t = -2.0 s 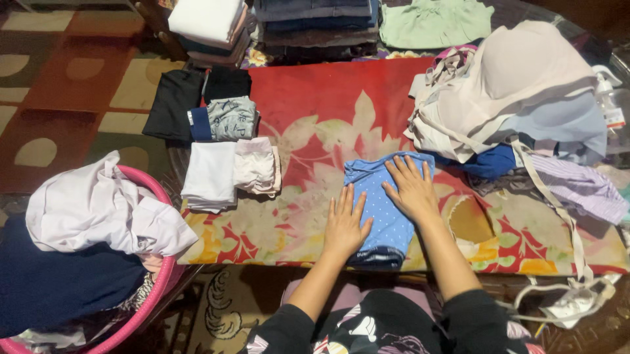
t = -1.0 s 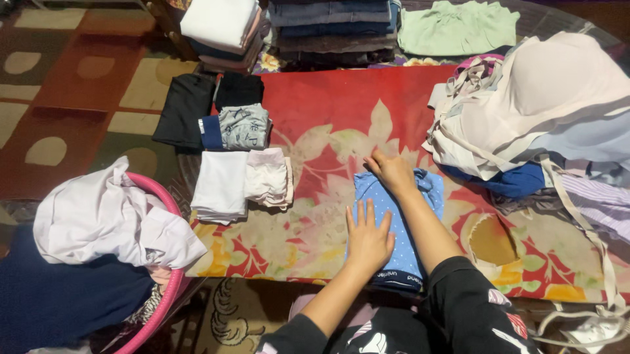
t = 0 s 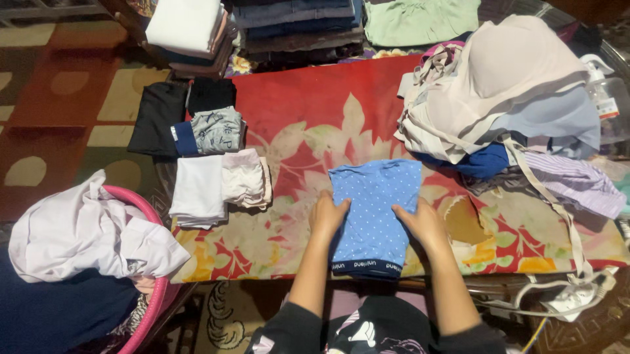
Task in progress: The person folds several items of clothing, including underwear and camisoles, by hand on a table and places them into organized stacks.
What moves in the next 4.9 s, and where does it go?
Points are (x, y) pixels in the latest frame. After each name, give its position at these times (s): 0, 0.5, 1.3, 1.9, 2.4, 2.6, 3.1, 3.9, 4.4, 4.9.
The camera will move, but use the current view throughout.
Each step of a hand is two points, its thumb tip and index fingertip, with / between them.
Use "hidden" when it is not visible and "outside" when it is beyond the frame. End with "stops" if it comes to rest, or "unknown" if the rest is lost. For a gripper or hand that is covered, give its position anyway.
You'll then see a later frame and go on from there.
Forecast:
blue polka-dot boxer briefs: (374, 214) (367, 172) (361, 205) (361, 205) (361, 207) (361, 205) (362, 209) (360, 205) (359, 204) (362, 211)
left hand: (347, 202)/(329, 196) (333, 214)/(324, 196) (335, 253)/(332, 231) (326, 245)/(324, 231) (323, 240)/(320, 227) (321, 224)/(324, 214) (338, 224)/(331, 211) (318, 245)/(324, 232) (396, 224)/(399, 202) (373, 216)/(383, 194)
right hand: (401, 208)/(422, 205) (414, 186)/(412, 167) (409, 249)/(399, 235) (395, 259)/(395, 245) (397, 262)/(405, 241) (406, 252)/(407, 235) (408, 250)/(408, 232) (404, 263)/(406, 246) (401, 264)/(402, 245) (412, 271)/(404, 251)

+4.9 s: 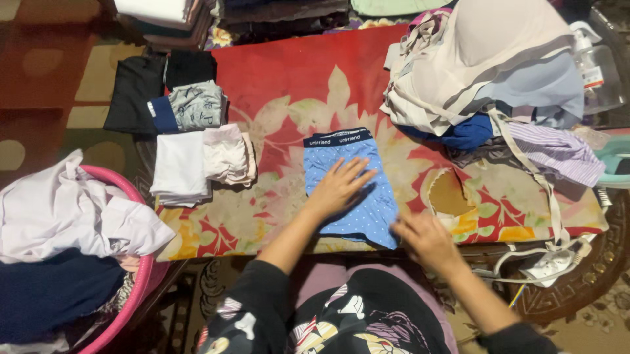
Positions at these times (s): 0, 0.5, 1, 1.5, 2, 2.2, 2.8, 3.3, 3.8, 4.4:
blue polka-dot boxer briefs: (351, 189) (348, 179) (353, 152) (354, 147) (347, 145) (347, 148) (349, 144) (351, 143) (355, 141) (349, 168)
left hand: (363, 194)/(372, 171) (313, 219)/(325, 199) (315, 141)/(314, 142) (320, 136)/(311, 135) (322, 169)/(308, 161) (319, 170)/(310, 156) (337, 150)/(334, 134) (345, 157)/(324, 128) (356, 171)/(343, 134) (354, 183)/(338, 145)
right hand: (401, 246)/(393, 227) (390, 204)/(378, 193) (395, 136)/(395, 137) (393, 126)/(400, 133) (354, 129)/(357, 121) (350, 124)/(360, 121) (348, 152)/(350, 143) (356, 152)/(364, 120) (372, 173)/(360, 138) (369, 163)/(355, 151)

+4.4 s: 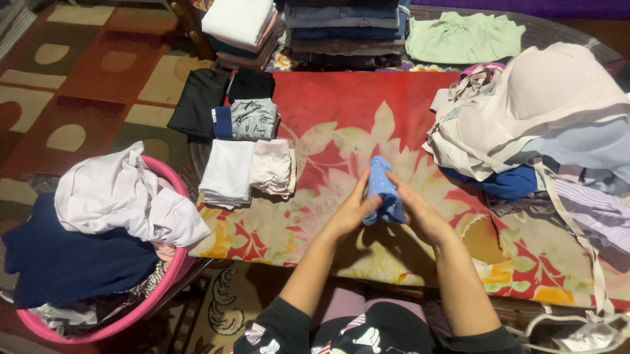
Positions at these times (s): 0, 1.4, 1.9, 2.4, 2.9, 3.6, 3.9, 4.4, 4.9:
blue polka-dot boxer briefs: (382, 192) (372, 194) (384, 197) (381, 202) (317, 199) (240, 110) (239, 119) (239, 100) (255, 119)
left hand: (386, 207)/(374, 168) (348, 232)/(344, 212) (350, 240)/(343, 233) (360, 246)/(373, 241) (305, 196)/(302, 184) (225, 146)/(220, 127) (256, 151)/(243, 127) (208, 85)/(203, 89) (250, 105)/(245, 90)
right hand: (403, 190)/(389, 177) (386, 188)/(386, 176) (403, 191)/(407, 172) (396, 197)/(397, 180) (331, 222)/(330, 188) (263, 109)/(271, 92) (257, 123)/(257, 106) (248, 94)/(245, 87) (256, 98)/(255, 99)

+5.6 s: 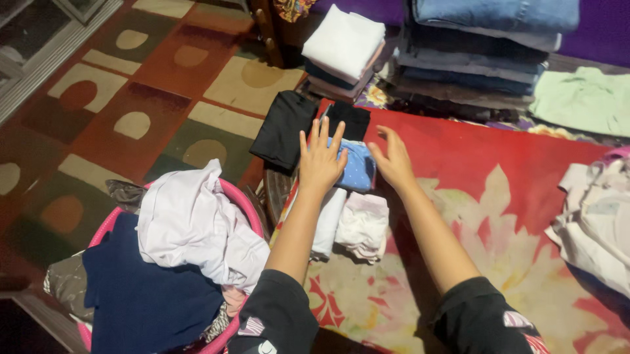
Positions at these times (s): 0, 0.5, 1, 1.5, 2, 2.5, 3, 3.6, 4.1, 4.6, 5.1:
blue polka-dot boxer briefs: (351, 165) (360, 179) stops
pale pink bra: (605, 216) (605, 216) (605, 216) outside outside (485, 329) outside outside (523, 326) outside outside
bunch of white, blue and beige bras: (589, 254) (589, 254) (589, 254) outside (552, 281) outside outside stops
left hand: (346, 150)/(342, 121) (508, 295)/(506, 258) (508, 314)/(504, 287) (499, 313)/(492, 293) (524, 353)/(516, 344) (441, 319)/(445, 306) (594, 350)/(564, 293) outside/(599, 345) (506, 331)/(503, 302) (487, 309)/(472, 289) (518, 340)/(529, 338)
right hand: (369, 148)/(379, 129) (511, 313)/(520, 293) outside (587, 301)/(589, 280) outside/(516, 339) outside outside outside (577, 303)/(566, 321) outside/(557, 339) outside/(605, 337)

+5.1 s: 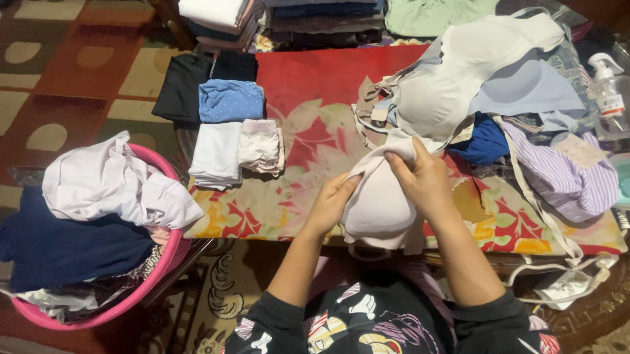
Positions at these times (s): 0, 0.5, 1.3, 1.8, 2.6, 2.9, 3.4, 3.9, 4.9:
pale pink bra: (380, 197) (366, 186) (371, 185) (374, 199) (360, 182) (347, 202) (319, 228) (322, 213) (338, 200)
left hand: (357, 180)/(369, 180) (341, 176)/(349, 170) (355, 204)/(362, 191) (340, 202)/(352, 168) (346, 205)/(341, 189) (324, 226)/(332, 208) (312, 225)/(326, 206) (303, 210)/(318, 192) (330, 216)/(330, 208)
right hand: (386, 156)/(389, 147) (399, 154)/(398, 140) (395, 180)/(381, 166) (384, 186)/(366, 170) (377, 206)/(364, 202) (352, 228)/(351, 214) (373, 239)/(378, 208) (393, 211)/(384, 201) (380, 217)/(393, 187)

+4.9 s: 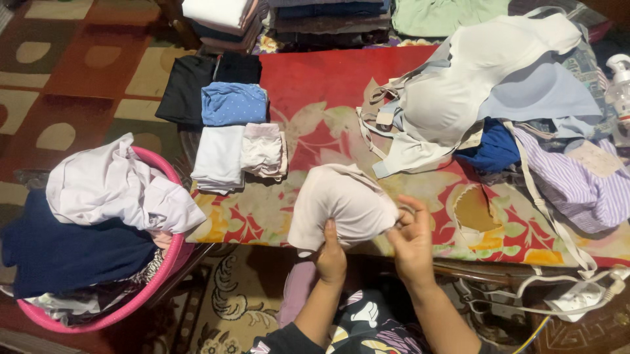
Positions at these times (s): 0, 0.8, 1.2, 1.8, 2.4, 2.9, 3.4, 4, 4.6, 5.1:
pale pink bra: (340, 206) (340, 214) (356, 257) (345, 222) (344, 213) (363, 236) (360, 237) (363, 234) (363, 228) (342, 210)
left hand: (332, 222)/(332, 214) (321, 214)/(333, 202) (329, 268)/(342, 235) (335, 223)/(333, 206) (328, 216)/(323, 201) (339, 231)/(361, 215) (332, 228)/(350, 210) (340, 234)/(360, 209) (342, 249)/(348, 221) (314, 213)/(311, 197)
right hand: (382, 226)/(396, 196) (390, 224)/(393, 216) (425, 188)/(421, 180) (382, 240)/(370, 203) (371, 245)/(376, 240) (388, 246)/(397, 230) (409, 264)/(403, 244) (393, 254)/(400, 230) (401, 228)/(405, 217) (481, 205)/(478, 190)

